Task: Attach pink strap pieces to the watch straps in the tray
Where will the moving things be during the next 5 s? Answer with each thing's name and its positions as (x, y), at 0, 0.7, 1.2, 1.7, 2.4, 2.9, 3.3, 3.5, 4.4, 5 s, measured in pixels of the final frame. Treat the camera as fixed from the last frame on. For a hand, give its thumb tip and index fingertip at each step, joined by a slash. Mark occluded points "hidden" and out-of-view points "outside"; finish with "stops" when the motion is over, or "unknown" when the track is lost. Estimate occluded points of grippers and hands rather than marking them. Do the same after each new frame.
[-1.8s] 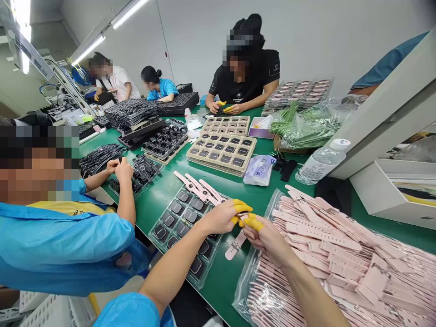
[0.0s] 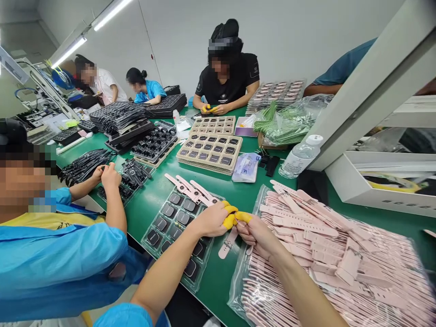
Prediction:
pink smartwatch: (234, 216) (216, 195) (220, 202) (233, 210) (235, 209) (234, 208) (215, 202) (209, 217) (201, 198) (201, 198)
pink smartwatch: hidden hidden hidden hidden hidden hidden hidden hidden (186, 206) (182, 195)
pink strap piece with buckle: (228, 243) (228, 243) (228, 243) (228, 243) (228, 243) (228, 243) (228, 243) (228, 243) (228, 243) (241, 240)
left hand: (232, 220)/(238, 213) (219, 191)/(213, 190) (197, 180)/(190, 182) (223, 213)/(239, 204) (229, 209)/(241, 203) (233, 213)/(240, 202) (199, 197)/(204, 196) (194, 203)/(197, 205) (189, 209)/(186, 205) (185, 200)/(185, 197)
right hand: (233, 216)/(240, 222) (229, 205)/(229, 218) (230, 211)/(233, 221) (229, 212)/(234, 219) (235, 209)/(239, 214) (235, 205)/(238, 214) (232, 211)/(237, 224) (223, 226)/(225, 229) (236, 229)/(242, 223) (244, 226)/(254, 224)

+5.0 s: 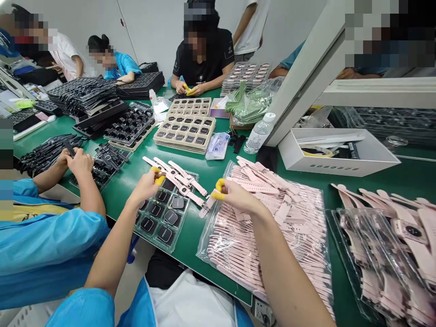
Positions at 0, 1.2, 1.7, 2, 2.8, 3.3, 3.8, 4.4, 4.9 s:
pink smartwatch: (158, 175) (200, 184) (201, 181) (202, 181) (204, 188) (204, 184) (202, 177) (191, 169) (173, 164)
pink strap piece with buckle: (207, 205) (207, 190) (208, 189) (209, 189) hidden hidden (213, 186) (200, 183) (191, 181)
left hand: (161, 179)/(161, 177) (196, 189)/(211, 179) (196, 184)/(209, 177) (195, 185)/(210, 176) (202, 191)/(208, 186) (201, 186)/(208, 181) (204, 180)/(205, 173) (191, 166)/(191, 167) (169, 158)/(167, 161)
right hand: (210, 195)/(218, 192) (198, 187)/(203, 192) (203, 180)/(205, 186) (203, 180)/(205, 185) (204, 187)/(210, 191) (205, 185)/(210, 186) (210, 171)/(209, 179) (202, 177)/(202, 191) (198, 185)/(202, 195)

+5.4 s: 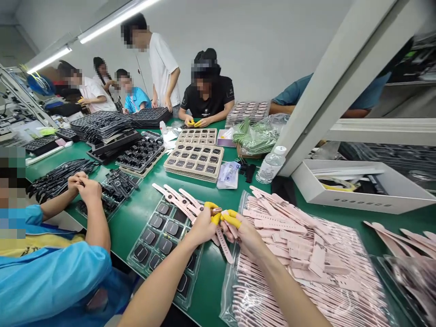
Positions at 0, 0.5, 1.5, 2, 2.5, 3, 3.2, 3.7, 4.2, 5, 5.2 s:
pink smartwatch: (217, 213) (219, 215) (224, 218) (223, 221) (220, 218) (200, 202) (198, 201) (176, 211) stops
left hand: (220, 217)/(220, 211) (218, 217)/(227, 210) (220, 221)/(228, 212) (221, 227)/(230, 218) (222, 221)/(228, 209) (204, 204)/(206, 194) (189, 203)/(195, 201) (172, 212)/(172, 216) (172, 201)/(171, 200) (161, 209)/(161, 210) (170, 204)/(168, 203)
right hand: (223, 214)/(224, 219) (222, 216)/(224, 221) (224, 218)/(230, 229) (222, 220)/(229, 228) (222, 214)/(225, 220) (224, 214)/(228, 222) (230, 208)/(229, 208) (280, 208)/(296, 210) (282, 211)/(299, 210) (277, 214)/(283, 212) (274, 215)/(276, 212)

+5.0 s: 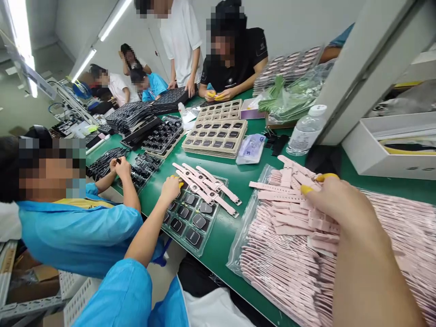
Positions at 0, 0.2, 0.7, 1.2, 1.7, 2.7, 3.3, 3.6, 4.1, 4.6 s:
pink smartwatch: (179, 184) (181, 176) (226, 175) (234, 179) (234, 182) (235, 178) (237, 184) (237, 185) (238, 186) (232, 178)
pink strap piece: (307, 182) (297, 179) (282, 174) (240, 186) (239, 187) (242, 185) (243, 191) (243, 191) (245, 194) (247, 196)
left hand: (179, 184)/(179, 184) (186, 179)/(185, 178) (236, 176)/(230, 175) (232, 188)/(243, 177) (227, 189)/(244, 178) (230, 182)/(241, 175) (229, 188)/(245, 179) (231, 187)/(246, 179) (236, 190)/(246, 185) (235, 182)/(238, 178)
right hand: (303, 185)/(313, 183) (298, 186)/(303, 183) (285, 176)/(291, 174) (231, 179)/(236, 188) (232, 182)/(236, 189) (238, 176)/(242, 186) (235, 185)/(239, 191) (238, 184)/(239, 191) (238, 187)/(244, 193) (240, 175)/(240, 187)

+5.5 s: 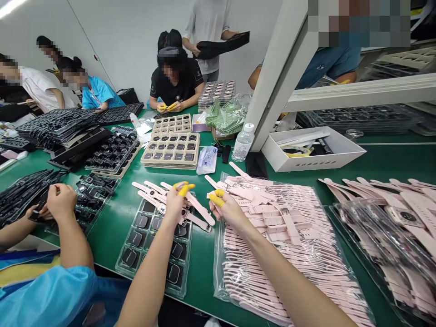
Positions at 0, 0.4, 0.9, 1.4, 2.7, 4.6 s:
pink smartwatch: (183, 188) (204, 200) (205, 198) (205, 200) (195, 188) (149, 206)
pink strap piece: (199, 208) (212, 224) (211, 222) (211, 222) hidden hidden
left hand: (188, 186)/(185, 183) (199, 208)/(212, 195) (202, 203)/(212, 195) (205, 205)/(212, 198) (195, 190)/(195, 182) (141, 195)/(140, 193)
right hand: (207, 193)/(211, 199) (202, 203)/(206, 209) (206, 201)/(209, 207) (206, 203)/(211, 206) (202, 201)/(209, 206) (228, 183)/(238, 180)

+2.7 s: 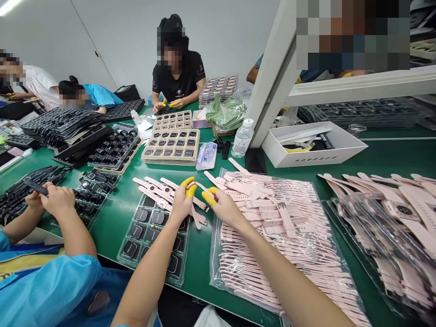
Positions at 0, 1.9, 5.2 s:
pink smartwatch: (195, 184) (149, 201) (149, 201)
pink strap piece: hidden (232, 179) (240, 174)
left hand: (194, 186)/(194, 178) (142, 190)/(141, 189) (70, 187)/(63, 188)
right hand: (201, 196)/(207, 201) (227, 179)/(237, 176) (238, 173)/(239, 170)

